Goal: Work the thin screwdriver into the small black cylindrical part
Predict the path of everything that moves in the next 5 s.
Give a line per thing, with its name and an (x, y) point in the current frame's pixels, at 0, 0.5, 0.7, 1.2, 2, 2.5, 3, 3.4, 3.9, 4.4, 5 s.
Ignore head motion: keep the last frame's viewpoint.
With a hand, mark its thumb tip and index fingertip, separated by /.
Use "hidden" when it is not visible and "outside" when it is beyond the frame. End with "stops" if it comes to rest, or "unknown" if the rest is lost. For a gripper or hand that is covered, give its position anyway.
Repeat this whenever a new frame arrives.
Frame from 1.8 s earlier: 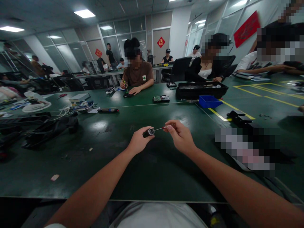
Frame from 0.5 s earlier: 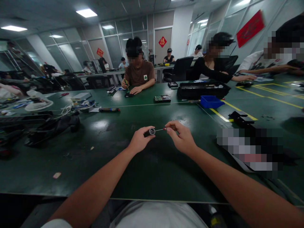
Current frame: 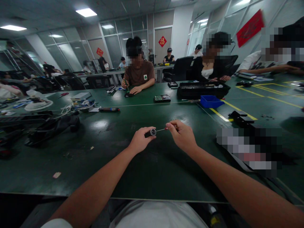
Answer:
right hand: (167, 124)/(167, 127) (169, 125)/(165, 123) (170, 122)/(168, 123) (173, 120)/(171, 123) (171, 122)/(169, 124) (170, 120)/(169, 125) (171, 120)/(169, 124) (170, 120)/(170, 129) (169, 122)/(173, 134) (169, 123)/(168, 128) (170, 122)/(168, 122)

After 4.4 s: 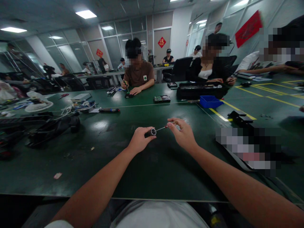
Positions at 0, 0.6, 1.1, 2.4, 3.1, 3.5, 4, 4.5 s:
right hand: (169, 123)/(168, 128) (170, 122)/(168, 122) (174, 118)/(172, 122) (170, 122)/(168, 123) stops

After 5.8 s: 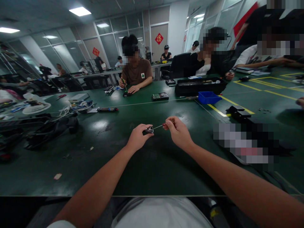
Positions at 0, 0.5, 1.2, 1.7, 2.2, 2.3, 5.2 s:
black cylindrical part with silver rim: (148, 130) (148, 131) (148, 131) (147, 129) (141, 127) (145, 131) hidden
left hand: (152, 134)/(153, 126) (153, 134)/(153, 126) (153, 135)/(153, 127) (152, 133)/(151, 124) (147, 126)/(146, 126) (151, 131)/(150, 128) unknown

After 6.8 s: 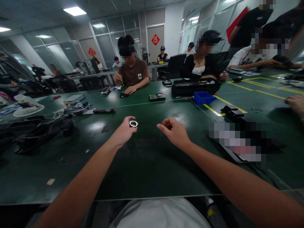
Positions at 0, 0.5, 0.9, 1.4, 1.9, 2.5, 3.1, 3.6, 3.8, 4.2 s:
thin red-handled screwdriver: (161, 130) (158, 125) (158, 126) (157, 128) (158, 127) (161, 124) (159, 126) stops
black cylindrical part with silver rim: (133, 125) (141, 130) (144, 132) stops
left hand: (137, 129)/(136, 118) (144, 135)/(145, 126) (147, 135)/(149, 127) stops
right hand: (158, 125)/(162, 127) (163, 121)/(163, 120) (161, 123)/(161, 121) (160, 128)/(160, 126) (162, 123)/(161, 123) (167, 118)/(164, 121) (162, 121)/(163, 125) (160, 125)/(159, 127) (162, 124)/(159, 125) (161, 124)/(160, 122)

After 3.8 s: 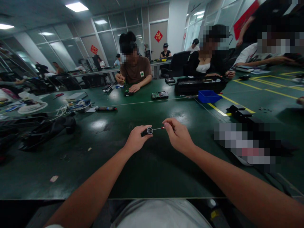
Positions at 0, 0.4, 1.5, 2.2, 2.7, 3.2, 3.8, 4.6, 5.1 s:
right hand: (165, 124)/(162, 125) (164, 124)/(164, 122) (166, 120)/(165, 122) (167, 122)/(165, 123) (166, 122)/(164, 123) (166, 121)/(165, 122) (165, 122)/(164, 123) (168, 121)/(167, 122) (169, 120)/(167, 122)

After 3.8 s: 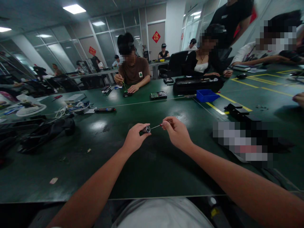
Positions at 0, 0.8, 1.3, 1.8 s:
left hand: (149, 134)/(150, 125) (149, 134)/(150, 125) (149, 134)/(149, 126) (146, 128)/(144, 126)

